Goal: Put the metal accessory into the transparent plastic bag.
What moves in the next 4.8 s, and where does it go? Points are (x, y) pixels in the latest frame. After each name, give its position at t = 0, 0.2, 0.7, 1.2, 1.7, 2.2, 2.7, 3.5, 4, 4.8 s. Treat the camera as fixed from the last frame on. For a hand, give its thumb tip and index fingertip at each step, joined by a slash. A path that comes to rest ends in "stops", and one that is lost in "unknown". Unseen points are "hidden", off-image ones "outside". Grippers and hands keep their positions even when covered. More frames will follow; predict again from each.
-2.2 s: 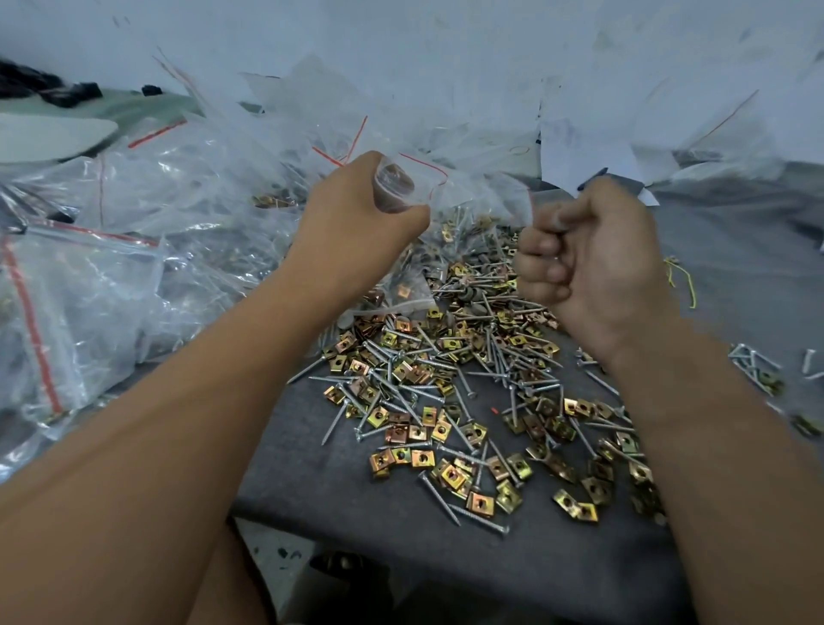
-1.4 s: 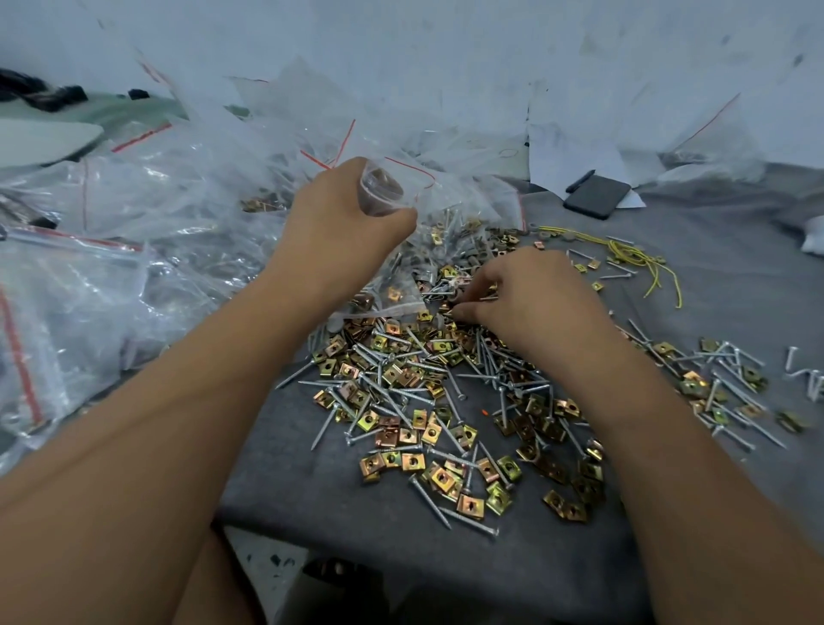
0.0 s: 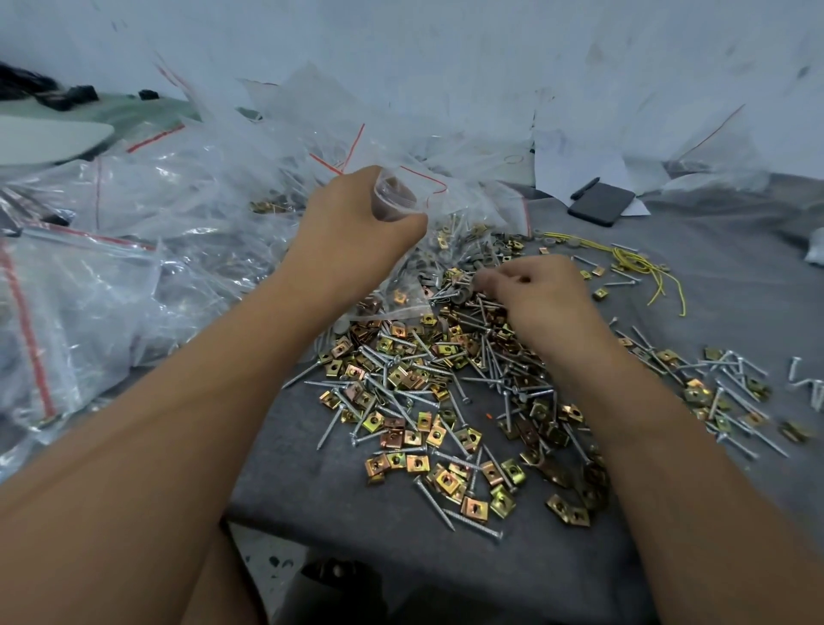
small clear zip bag with red stripe: (397, 204) (397, 204) (400, 207) (405, 210) (408, 212) (407, 211) (480, 250) (581, 280) (550, 268) (558, 274)
handful of round gray caps: hidden (546, 243) (543, 276) (546, 279) (547, 267) (546, 265) hidden hidden (603, 180) hidden
left hand: (417, 217)/(409, 211) (419, 215)/(413, 210) (425, 219)/(417, 212) (429, 223)/(423, 210) (432, 225)/(425, 212) (430, 226)/(426, 213) (484, 275)/(480, 249) (613, 310)/(592, 282) (600, 290)/(584, 281) (592, 305)/(580, 306)
right hand: (476, 268)/(477, 279) (534, 228)/(535, 234) (553, 234)/(501, 220) (542, 244)/(513, 221) (524, 263)/(492, 218) (549, 233)/(489, 214) (604, 212)/(614, 247) (604, 34)/(599, 140) (499, 146)/(532, 190) (497, 174)/(554, 217)

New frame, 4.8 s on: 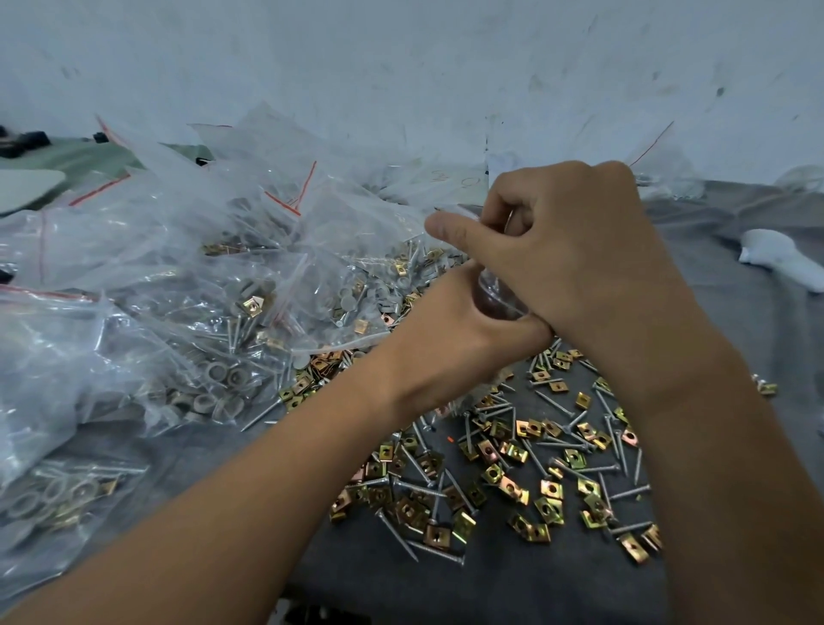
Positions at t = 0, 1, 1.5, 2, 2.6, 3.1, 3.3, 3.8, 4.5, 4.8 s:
small clear zip bag with red stripe: (498, 299) (493, 292) (478, 327) (456, 297) (465, 314) (469, 288) (465, 286) (485, 284) (485, 285) (478, 291)
handful of round gray caps: hidden (506, 251) (469, 372) (449, 366) (464, 368) (453, 342) (451, 341) (470, 331) (474, 338) (470, 345)
left hand: (532, 326)/(520, 328) (531, 321)/(525, 320) (512, 301)/(518, 310) (449, 240)/(501, 246) (472, 267)/(488, 257) (444, 221)/(481, 238) (434, 215)/(465, 235) (456, 238)/(453, 237) (454, 231)/(453, 241) (437, 233)/(434, 241)
right hand: (428, 212)/(488, 246) (473, 178)/(466, 222) (498, 178)/(470, 220) (513, 224)/(474, 194) (515, 245)/(531, 208) (548, 224)/(532, 223) (518, 234)/(505, 237) (534, 232)/(526, 227) (537, 229)/(524, 226) (544, 232)/(534, 234)

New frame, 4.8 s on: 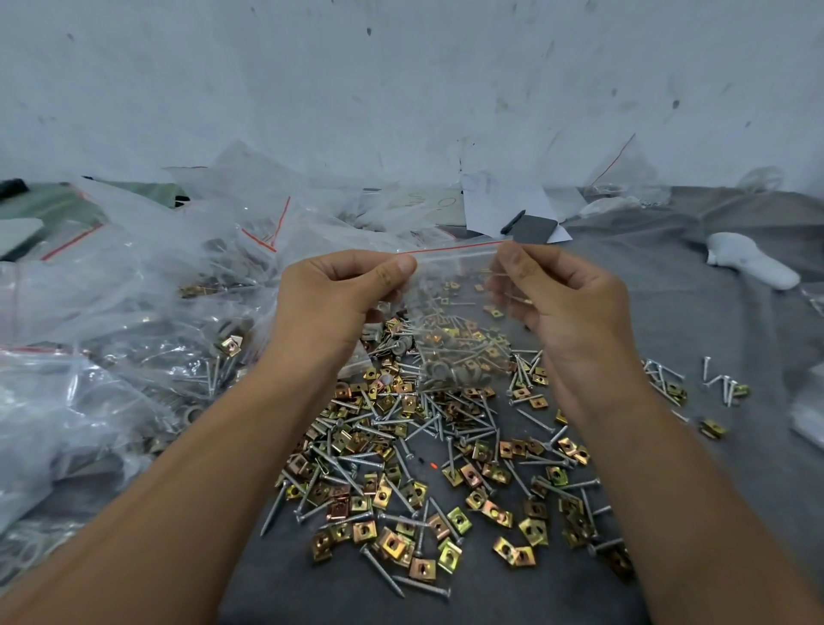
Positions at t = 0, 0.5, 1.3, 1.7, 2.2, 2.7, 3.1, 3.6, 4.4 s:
left hand: (406, 263)/(404, 271) (412, 259)/(410, 268) (424, 271)/(421, 274) (437, 270)/(433, 270) (442, 271)/(434, 268) (445, 276)/(439, 270) (438, 275)/(435, 274) stops
right hand: (508, 256)/(501, 257) (511, 250)/(510, 247) (476, 277)/(467, 269) (476, 271)/(465, 259) (466, 273)/(463, 262) (467, 277)/(460, 258) (460, 276)/(455, 263) (460, 274)/(458, 265) (480, 271)/(474, 258)

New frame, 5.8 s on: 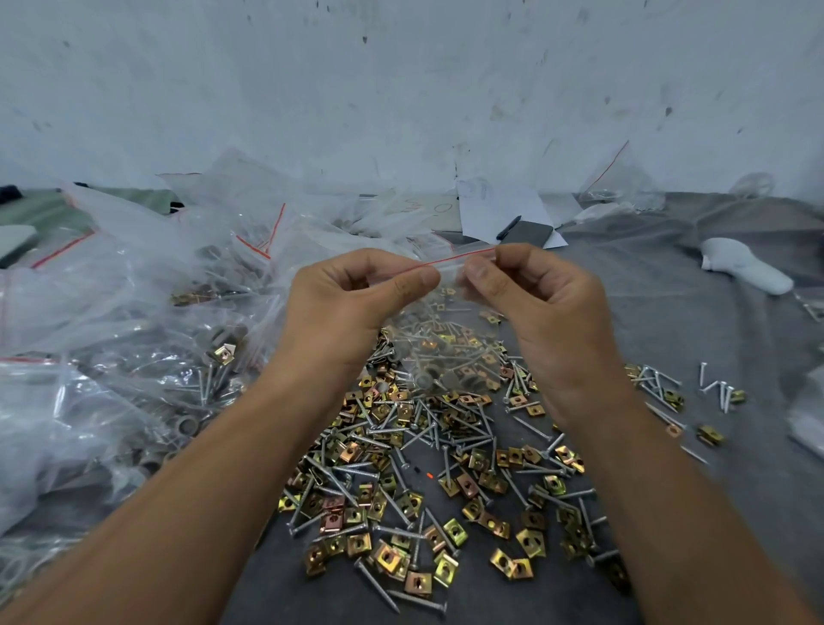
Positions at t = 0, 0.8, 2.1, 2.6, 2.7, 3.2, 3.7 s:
small clear zip bag with red stripe: (447, 323) (448, 323) (446, 326) (528, 277) (514, 274) (492, 282) (451, 314)
handful of round gray caps: (440, 372) (448, 375) (440, 376) (500, 344) (499, 345) (492, 346) hidden
left hand: (435, 278)/(427, 274) (427, 276)/(428, 269) (437, 282)/(429, 280) (347, 243)/(340, 255) (423, 289)/(407, 260) (481, 316)/(498, 331) (411, 304)/(413, 317)
right hand: (475, 270)/(472, 262) (461, 272)/(461, 264) (459, 271)/(458, 270) (588, 227)/(580, 223) (587, 214)/(578, 212) (556, 252)/(555, 247) (519, 298)/(514, 307)

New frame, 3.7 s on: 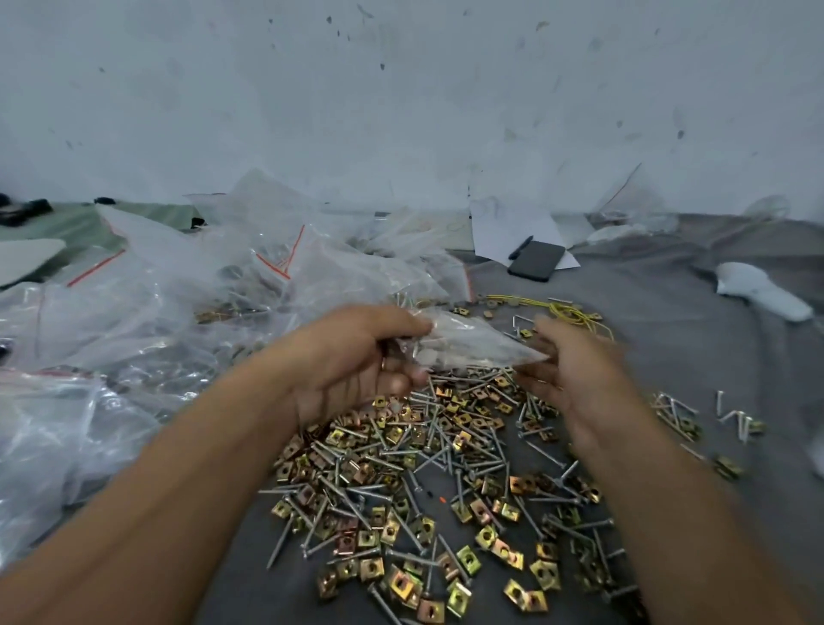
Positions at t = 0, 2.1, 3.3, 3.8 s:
small clear zip bag with red stripe: (466, 340) hidden (266, 279) (266, 279)
small clear zip bag with red stripe: hidden hidden (449, 343) (468, 340)

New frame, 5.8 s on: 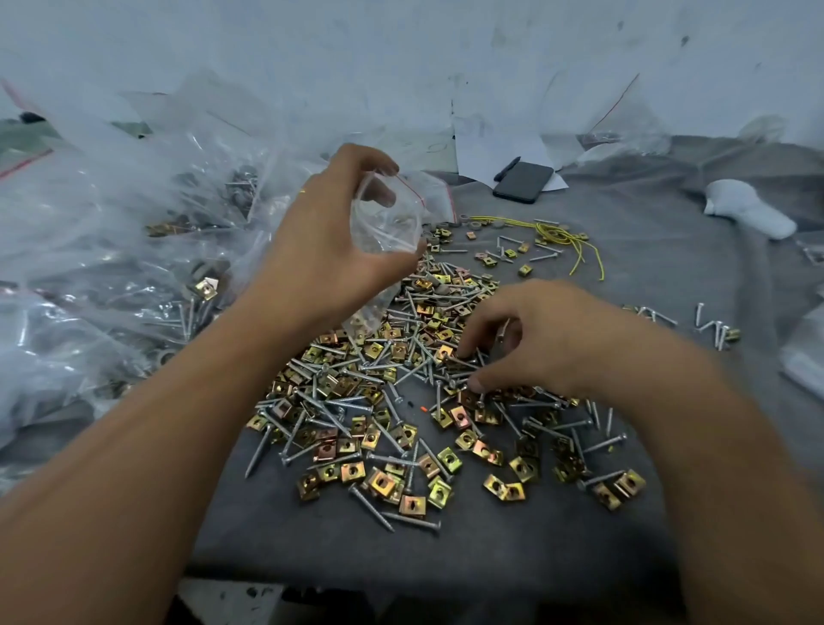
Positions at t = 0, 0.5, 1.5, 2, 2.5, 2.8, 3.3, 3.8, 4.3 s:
small clear zip bag with red stripe: (385, 245) (386, 240) (442, 271) (454, 288) (408, 242) (291, 167) (279, 156) (287, 163) (304, 167)
few silver screws: hidden (476, 315) (493, 225) hidden hidden hidden hidden hidden hidden
pinch of silver screws: hidden hidden hidden hidden hidden hidden hidden (420, 352) (439, 288)
left hand: (415, 250)/(390, 177) (415, 247)/(387, 185) (464, 307)/(450, 227) (480, 323)/(461, 243) (441, 257)/(397, 184) (326, 169)/(254, 141) (315, 157)/(247, 138) (322, 162)/(259, 145) (337, 166)/(278, 148)
right hand: (458, 385)/(458, 354) (465, 338)/(470, 325) (492, 255)/(489, 225) (459, 277)/(454, 248) (488, 260)/(483, 242) (417, 367)/(405, 347) (415, 350)/(397, 328) (413, 356)/(423, 347) (446, 290)/(442, 294)

